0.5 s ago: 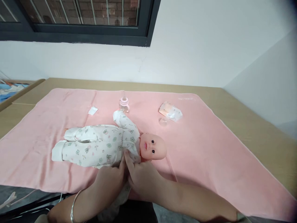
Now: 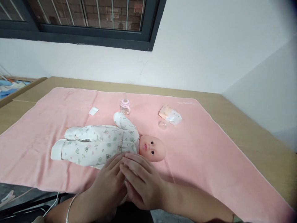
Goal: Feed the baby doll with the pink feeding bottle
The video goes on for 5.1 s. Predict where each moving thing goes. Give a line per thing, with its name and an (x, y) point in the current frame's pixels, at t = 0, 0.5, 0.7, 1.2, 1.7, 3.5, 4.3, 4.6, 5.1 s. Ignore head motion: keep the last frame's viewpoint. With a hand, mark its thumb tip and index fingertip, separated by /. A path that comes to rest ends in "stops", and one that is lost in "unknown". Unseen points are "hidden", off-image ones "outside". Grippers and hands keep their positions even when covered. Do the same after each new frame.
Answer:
right hand: (130, 184)/(120, 166) (117, 190)/(114, 162) (119, 184)/(119, 154) (122, 173)/(122, 148) (123, 169)/(120, 149) (128, 173)/(117, 166) (128, 174)/(117, 167) (127, 173)/(117, 168) (126, 172)/(117, 168)

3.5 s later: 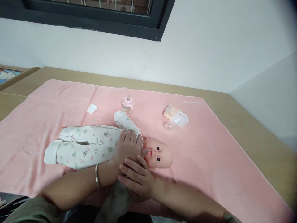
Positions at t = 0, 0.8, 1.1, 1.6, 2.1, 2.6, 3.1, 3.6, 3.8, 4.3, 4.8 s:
left hand: (147, 148)/(141, 135) (147, 148)/(141, 135) (147, 149)/(141, 135) (148, 149)/(141, 135) (148, 150)/(141, 135) (147, 149)/(141, 135) (149, 150)/(141, 135) (148, 150)/(141, 136) (148, 150)/(141, 136) (148, 156)/(152, 152) (147, 159)/(149, 156)
right hand: (130, 185)/(119, 178) (130, 186)/(119, 180) (129, 185)/(119, 180) (128, 184)/(119, 180) (129, 186)/(119, 180) (129, 185)/(119, 181) (130, 186)/(119, 180) (130, 185)/(118, 180) (129, 184)/(118, 181) (127, 193)/(117, 186) (127, 193)/(117, 187)

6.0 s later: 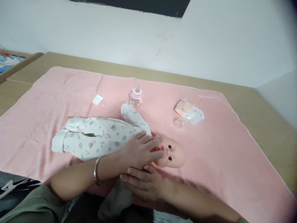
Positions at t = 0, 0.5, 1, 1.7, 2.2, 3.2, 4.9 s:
baby doll in white patterned onesie: (122, 138) (122, 138) (122, 138) (122, 138) (122, 138) (122, 138) (113, 142)
left hand: (156, 156)/(159, 154) (157, 156)/(161, 153) (157, 156)/(159, 154) (156, 155)/(158, 154) (156, 155)/(158, 154) (156, 155)/(160, 153) (163, 168)/(158, 141)

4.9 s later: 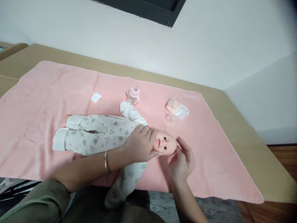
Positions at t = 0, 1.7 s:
baby doll in white patterned onesie: (120, 136) (113, 138)
left hand: (163, 154)/(157, 133) (164, 165)/(166, 131)

